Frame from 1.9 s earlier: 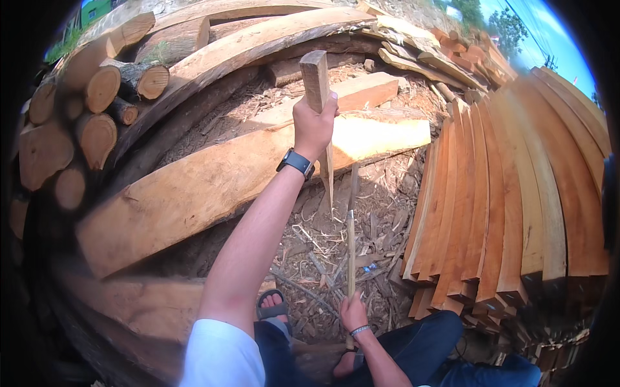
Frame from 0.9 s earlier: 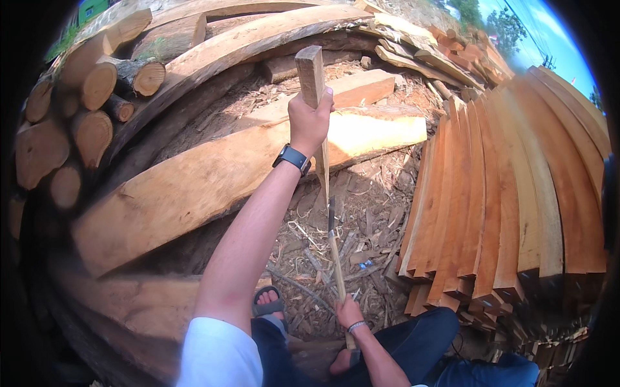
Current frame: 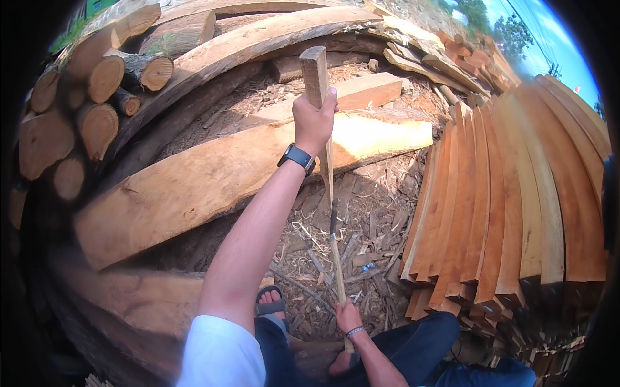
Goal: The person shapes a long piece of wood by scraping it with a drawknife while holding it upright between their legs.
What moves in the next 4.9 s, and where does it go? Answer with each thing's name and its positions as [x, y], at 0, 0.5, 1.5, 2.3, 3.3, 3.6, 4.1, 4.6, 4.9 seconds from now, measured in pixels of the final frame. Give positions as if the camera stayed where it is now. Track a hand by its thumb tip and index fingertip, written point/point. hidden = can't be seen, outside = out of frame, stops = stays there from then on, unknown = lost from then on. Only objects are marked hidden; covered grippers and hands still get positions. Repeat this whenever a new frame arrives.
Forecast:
tapered wooden stake: [317, 89] [321, 87] [327, 90] [328, 87] [321, 87] [325, 89] [325, 89] [330, 89] [336, 89]
long wooden-handled knife: [338, 268] [361, 258] [353, 257] [366, 249] [354, 256] [353, 258] [350, 255] [339, 269] [336, 275]
left hand: [334, 90]/[334, 100] [337, 89]/[335, 100] [343, 92]/[340, 102] [342, 89]/[339, 101] [336, 90]/[333, 101] [340, 91]/[337, 103] [340, 92]/[338, 103] [344, 92]/[341, 104] [352, 95]/[350, 103]
right hand: [338, 304]/[345, 304] [352, 292]/[352, 296] [349, 297]/[355, 298] [350, 295]/[356, 297] [350, 297]/[355, 298] [349, 297]/[355, 297] [347, 298]/[355, 296] [341, 306]/[347, 307] [341, 308]/[348, 310]

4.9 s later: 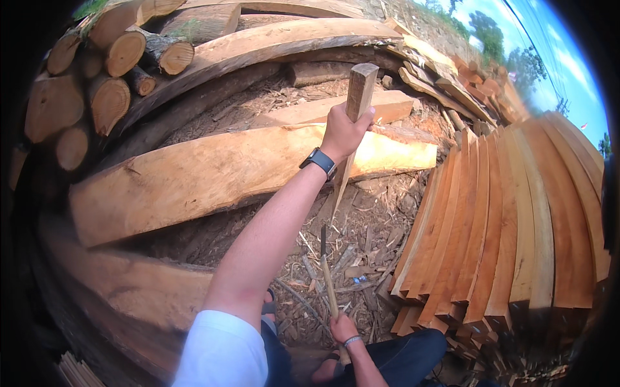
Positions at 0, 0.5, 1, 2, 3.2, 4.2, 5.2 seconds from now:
tapered wooden stake: [358, 104] [326, 112] [316, 91] [350, 100] [348, 101] [340, 100] [355, 103]
long wooden-handled knife: [328, 283] [353, 287] [341, 264] [337, 273] [338, 272] [332, 277] [333, 277]
left hand: [374, 111]/[370, 119] [330, 90]/[330, 96] [316, 94]/[330, 115] [354, 106]/[357, 130] [352, 106]/[356, 130] [343, 104]/[348, 126] [375, 108]/[364, 124]
right hand: [331, 317]/[337, 319] [337, 310]/[339, 311] [336, 307]/[342, 307] [332, 310]/[337, 312] stops

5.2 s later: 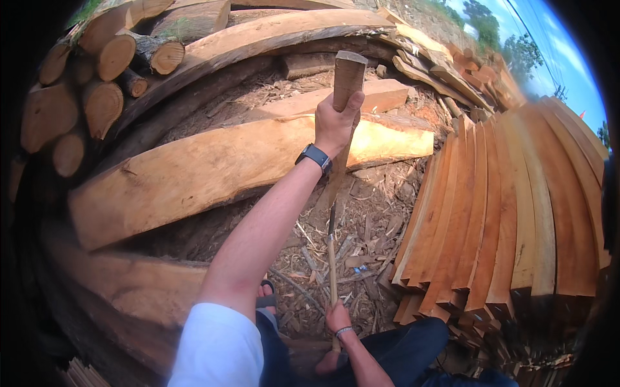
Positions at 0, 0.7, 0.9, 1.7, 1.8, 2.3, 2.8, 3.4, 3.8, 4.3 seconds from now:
tapered wooden stake: [345, 91] [341, 89] [339, 92] [330, 91] [327, 91] [331, 91] [340, 95] [327, 92] stops
long wooden-handled knife: [332, 268] [335, 269] [339, 264] [333, 268] [338, 266] [334, 269] [334, 270] [331, 274] [333, 269] [344, 256]
left hand: [364, 95]/[355, 112] [352, 95]/[348, 115] [345, 97]/[345, 119] [328, 96]/[341, 117] [324, 96]/[338, 117] [328, 96]/[340, 117] [340, 99]/[348, 121] [337, 93]/[339, 116] [338, 92]/[335, 112] [344, 94]/[340, 113]

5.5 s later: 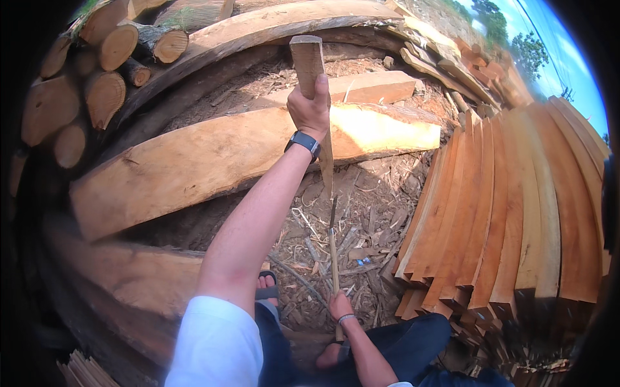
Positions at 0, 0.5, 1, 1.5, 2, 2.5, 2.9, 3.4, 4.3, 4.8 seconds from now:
tapered wooden stake: [309, 77] [327, 82] [335, 80] [335, 81] [324, 82] [323, 80] [318, 80] [334, 82] stops
long wooden-handled knife: [334, 261] [342, 263] [345, 249] [331, 268] [344, 251] [330, 263] [328, 261] [332, 254] [320, 268] [357, 249]
left hand: [324, 74]/[322, 93] [344, 79]/[338, 100] [355, 81]/[345, 100] [353, 83]/[346, 101] [349, 81]/[345, 102] [339, 79]/[336, 97] [338, 79]/[335, 97] [351, 82]/[346, 103] [351, 81]/[345, 102] [346, 82]/[341, 100]
right hand: [332, 293]/[338, 294] [335, 290]/[339, 296] [332, 288]/[336, 292] [326, 295]/[330, 298] [332, 287]/[335, 292] [329, 292]/[333, 294] [327, 290]/[331, 294] [326, 287]/[330, 291] [315, 292]/[314, 296] [338, 282]/[339, 287]

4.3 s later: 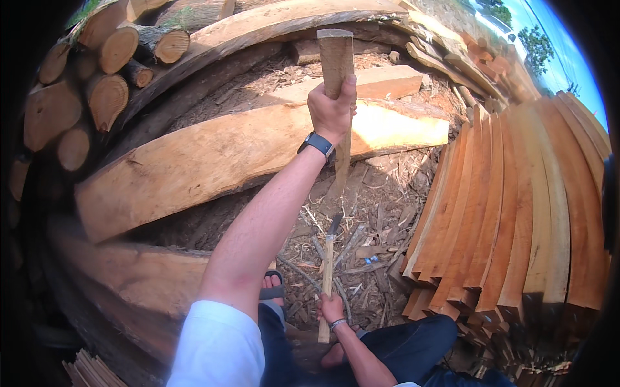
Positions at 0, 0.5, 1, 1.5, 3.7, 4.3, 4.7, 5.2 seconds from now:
long wooden-handled knife: [327, 267] [365, 249] [354, 246] [334, 260] [364, 235] [369, 226] [365, 240] [343, 263]
right hand: [322, 292]/[321, 296] [345, 282]/[346, 287] [339, 285]/[341, 289] [333, 291]/[337, 294] [344, 273]/[350, 275] [351, 266]/[356, 266] [353, 273]/[359, 273] [333, 292]/[336, 294]

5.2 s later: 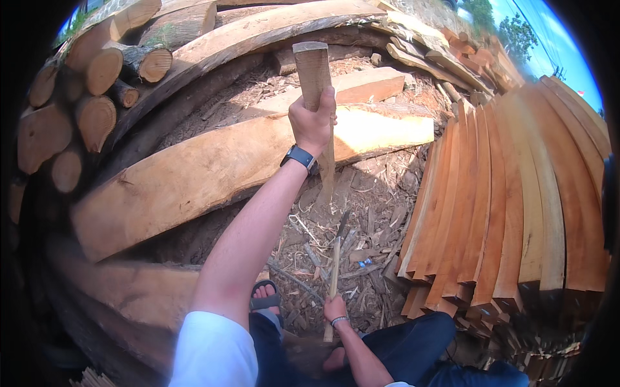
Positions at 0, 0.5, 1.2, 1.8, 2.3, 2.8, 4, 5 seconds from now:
tapered wooden stake: [314, 87] [324, 83] [290, 71] [319, 82] [295, 86] [303, 83] [308, 81] [324, 86]
long wooden-handled knife: [335, 267] [338, 262] [356, 233] [328, 263] [326, 267] [326, 256] [344, 248] [356, 238]
left hand: [332, 84]/[331, 103] [344, 83]/[344, 103] [307, 68]/[308, 84] [338, 81]/[332, 101] [314, 82]/[310, 99] [322, 84]/[316, 101] [327, 81]/[321, 98] [344, 90]/[333, 102]
right hand: [327, 296]/[331, 298] [332, 291]/[338, 293] [345, 270]/[347, 273] [327, 291]/[331, 295] [322, 295]/[327, 299] [320, 293]/[325, 295] [330, 288]/[336, 288] [333, 281]/[336, 284]

